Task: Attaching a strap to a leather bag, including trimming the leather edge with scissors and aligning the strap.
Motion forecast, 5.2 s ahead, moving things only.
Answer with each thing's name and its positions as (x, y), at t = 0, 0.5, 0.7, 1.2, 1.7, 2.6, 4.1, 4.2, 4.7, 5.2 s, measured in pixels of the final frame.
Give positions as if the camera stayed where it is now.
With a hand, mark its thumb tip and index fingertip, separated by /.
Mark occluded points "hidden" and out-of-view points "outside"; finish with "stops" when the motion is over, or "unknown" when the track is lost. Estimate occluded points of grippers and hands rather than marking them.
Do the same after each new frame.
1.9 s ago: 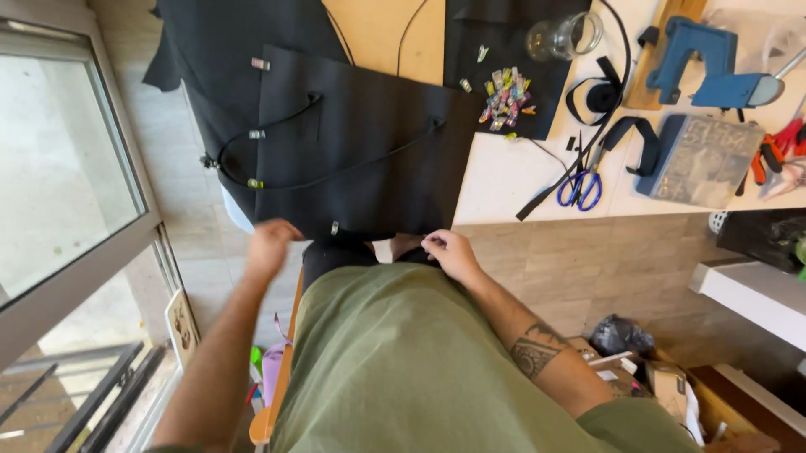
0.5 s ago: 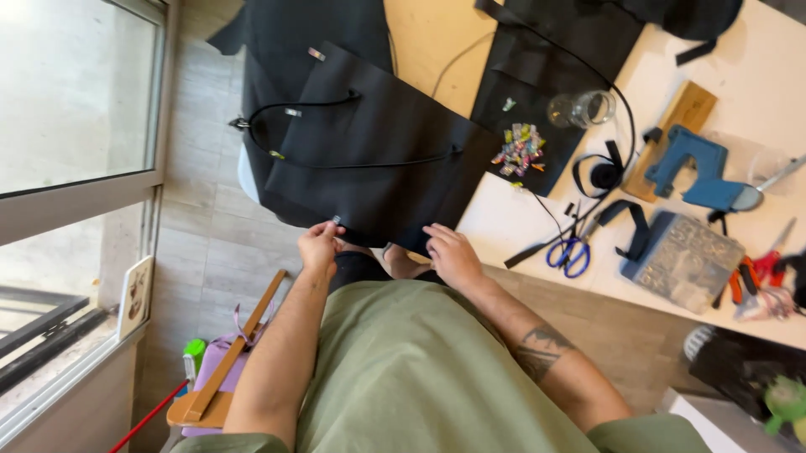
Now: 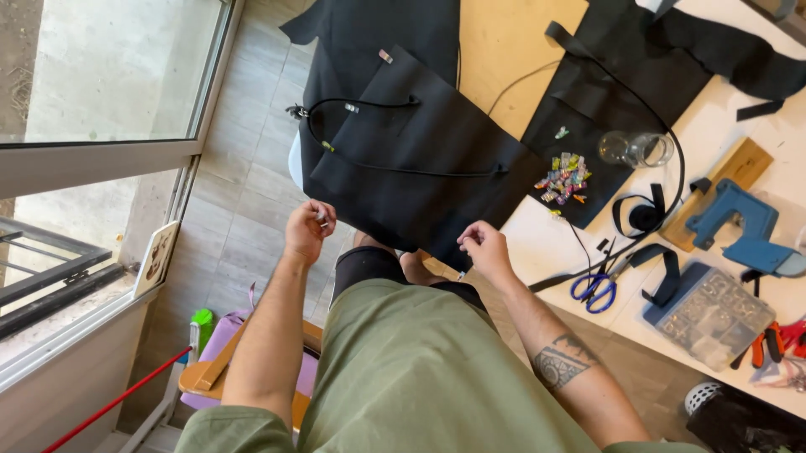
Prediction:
black leather bag panel with handle: (416, 164) (418, 169) (405, 163) (402, 154) (406, 158) (431, 130) (449, 167) stops
black leather tassel with metal ring: (296, 112) (296, 112) (296, 112) (296, 112) (296, 112) (296, 112) (296, 112) (296, 112) (298, 99) (320, 41)
pale green sewing clip: (351, 108) (351, 108) (351, 108) (351, 108) (351, 108) (342, 85) hidden hidden hidden hidden
yellow sewing clip: (329, 146) (329, 146) (329, 146) (324, 147) (327, 152) (298, 167) hidden hidden hidden hidden
left hand: (319, 208)/(325, 210) (309, 153)/(313, 147) (311, 146)/(316, 137) (320, 145)/(320, 146) (324, 148)/(321, 147) (291, 160)/(301, 152) (378, 258)/(377, 251) (351, 235)/(348, 218) (332, 119)/(326, 130) (393, 91)/(399, 86)
right hand: (464, 239)/(461, 237) (388, 72)/(382, 72) (378, 53)/(372, 49) (377, 50)/(372, 47) (345, 83)/(343, 88) (333, 91)/(334, 85) (658, 291)/(636, 287) (651, 292)/(636, 291) (484, 215)/(482, 208) (394, 112)/(392, 83)

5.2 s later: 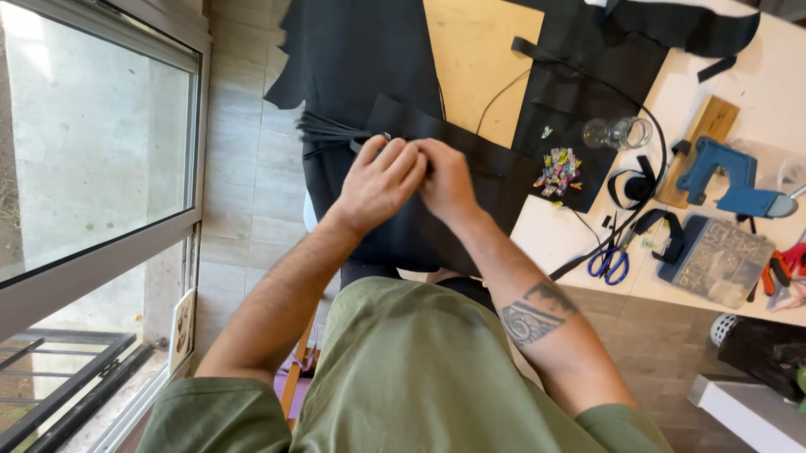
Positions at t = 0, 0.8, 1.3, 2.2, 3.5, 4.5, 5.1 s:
black leather bag panel with handle: (485, 182) (449, 193) (437, 195) (437, 200) (439, 200) (476, 206) (434, 203)
black leather tassel with metal ring: (338, 130) (407, 181) (407, 181) (407, 181) (440, 152) (594, 128) (493, 217)
left hand: (414, 159)/(418, 153) (397, 176)/(384, 152) (371, 191)/(354, 172) (385, 201)/(372, 182) (385, 221)/(379, 204) (544, 71)/(533, 71) (493, 65)/(506, 18)
right hand: (409, 166)/(403, 144) (566, 87)/(585, 57) (498, 239)/(511, 230) (480, 232)/(505, 227) (455, 131)/(459, 125) (573, 90)/(577, 90) (502, 228)/(505, 223)

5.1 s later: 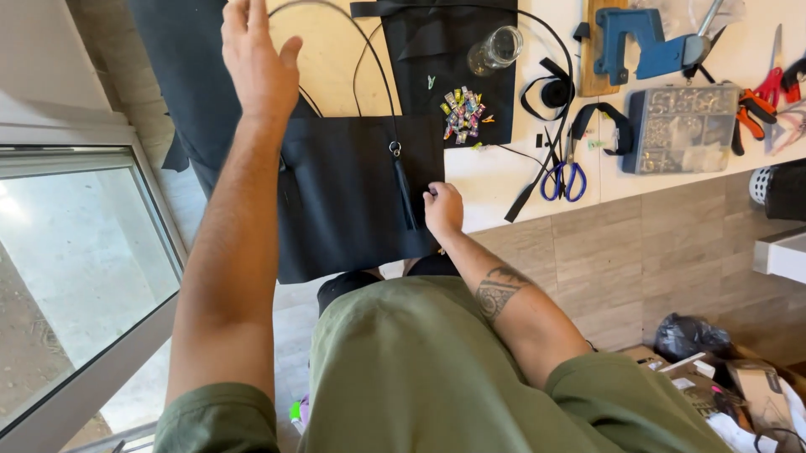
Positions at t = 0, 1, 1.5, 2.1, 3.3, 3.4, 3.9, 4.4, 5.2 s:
black leather bag panel with handle: (353, 195) (343, 199) (342, 205) (338, 207) (328, 133) (329, 136) (337, 138) (335, 145) (332, 146)
orange sewing clip: (438, 236) (438, 236) (438, 236) (438, 236) (438, 236) (438, 236) (439, 210) (496, 153) (502, 125)
left hand: (296, 45)/outside (297, 205)/(250, 188) (291, 203)/(263, 191) (269, 206)/(251, 203) (237, 118)/(222, 105) (239, 128)/(223, 113) (242, 134)/(226, 116) (250, 146)/(226, 129) (261, 183)/(238, 170)
right hand: (427, 191)/(429, 185) (402, 183)/(436, 171) (407, 157)/(432, 162) (425, 173)/(430, 161) (442, 111)/(443, 107) (452, 141)/(454, 157) (438, 208)/(438, 226) (495, 157)/(494, 178) (412, 169)/(433, 155)

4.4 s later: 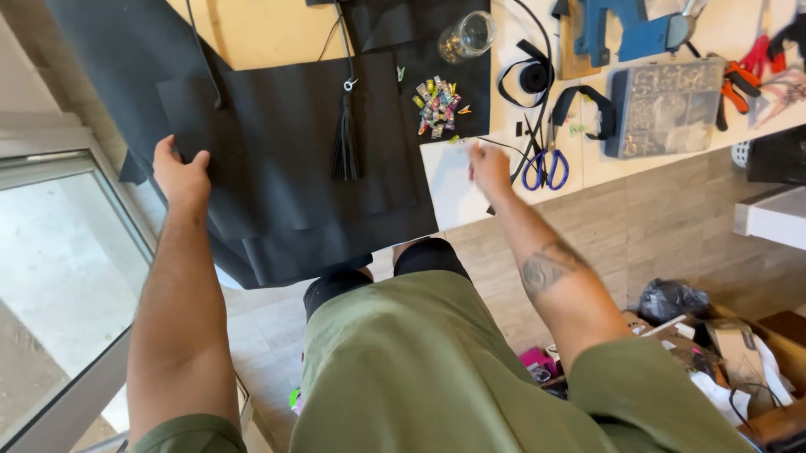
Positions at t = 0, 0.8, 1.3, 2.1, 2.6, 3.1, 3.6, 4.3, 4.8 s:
black leather bag panel with handle: (296, 148) (291, 154) (293, 154) (294, 129) stops
long black leather strap: (550, 57) (550, 57) (550, 57) (550, 57) (550, 57) (550, 57) (550, 57) (550, 57) (564, 43)
orange sewing clip: (471, 145) (476, 115) stops
left hand: (204, 153)/(174, 137) (220, 194)/(193, 182) (226, 200)/(199, 185) (212, 173)/(197, 169) (241, 215)/(220, 213) (247, 222)/(239, 223) (262, 237)/(251, 234) (263, 256)/(248, 256) (255, 279)/(231, 268)
right hand: (469, 151)/(469, 173) (381, 169)/(403, 152) (392, 146)/(399, 154) (395, 120)/(401, 116) (399, 197)/(414, 181) (400, 204)/(418, 192) (414, 191)/(407, 202) (474, 197)/(484, 195) (546, 159)/(547, 160)

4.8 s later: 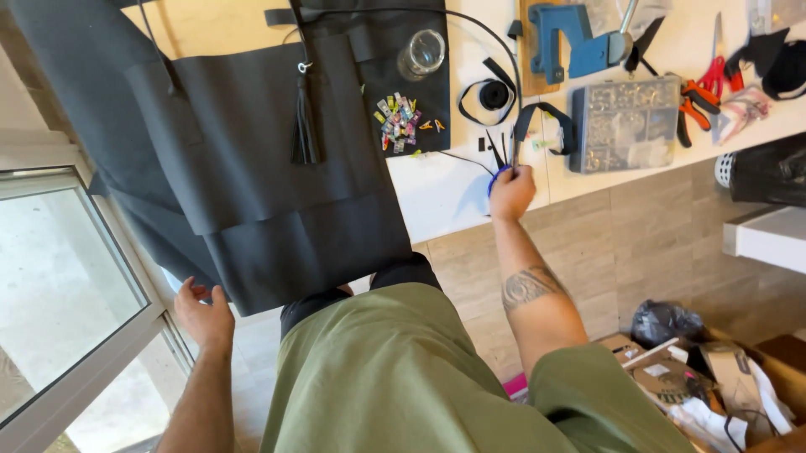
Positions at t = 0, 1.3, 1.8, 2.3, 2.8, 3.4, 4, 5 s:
plain black leather bag panel: (309, 252) (309, 252) (309, 252) (309, 252) (305, 262) (315, 270) (322, 281) (333, 238)
long black leather strap: (510, 57) (437, 167) (270, 152) (255, 126) (271, 143) (298, 156) (308, 202) (324, 165)
left hand: (218, 288)/(192, 277) (288, 227)/(277, 238) (199, 260)/(219, 264) (205, 245)/(204, 249) (238, 261)/(220, 258) (262, 283)/(263, 289) (275, 349)/(269, 362) (262, 263)/(244, 272)
right hand: (509, 170)/(511, 171) (670, 233)/(672, 233) (403, 198)/(404, 211) (371, 190)/(381, 191) (378, 217)/(391, 214) (380, 218)/(385, 229) (403, 271)/(424, 275) (429, 245)/(445, 256)

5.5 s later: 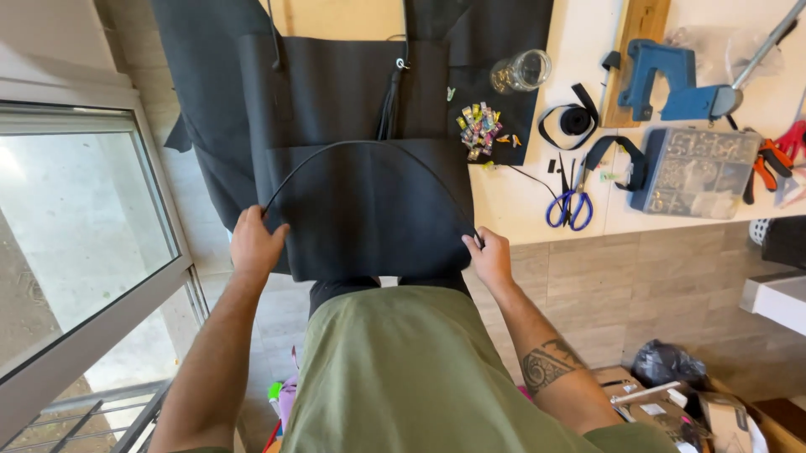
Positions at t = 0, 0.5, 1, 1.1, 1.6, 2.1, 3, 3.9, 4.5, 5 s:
black leather bag panel with handle: (343, 98) (343, 98) (343, 98) (343, 98) (343, 98) (343, 98) (343, 98) (343, 98) (343, 98) (330, 57)
plain black leather bag panel: (371, 211) (384, 206) (371, 206) (372, 204) (375, 205) (370, 197) (363, 205) (339, 124) (340, 128) (324, 135)
black leather tassel with metal ring: (390, 103) (395, 72) outside outside hidden hidden hidden hidden hidden hidden
long black leather strap: (365, 142) (328, 151) (340, 157) (342, 155) (341, 154) (352, 144) (331, 121) (302, 51) (313, 55) (313, 81)
left hand: (284, 227)/(268, 216) (396, 93)/(389, 75) outside outside (282, 58)/(270, 32) (275, 186)/(268, 181) (292, 166)/(285, 145) (250, 95)/(209, 60) (264, 93)/(245, 81) (257, 143)/(248, 113)
right hand: (464, 237)/(480, 249) (452, 229)/(465, 236) (451, 230)/(462, 238) (451, 229)/(463, 236) (448, 228)/(460, 233) (459, 220)/(473, 228) (449, 196)/(461, 213) (430, 129)/(441, 139) (423, 132)/(434, 143) (412, 123)/(424, 140)

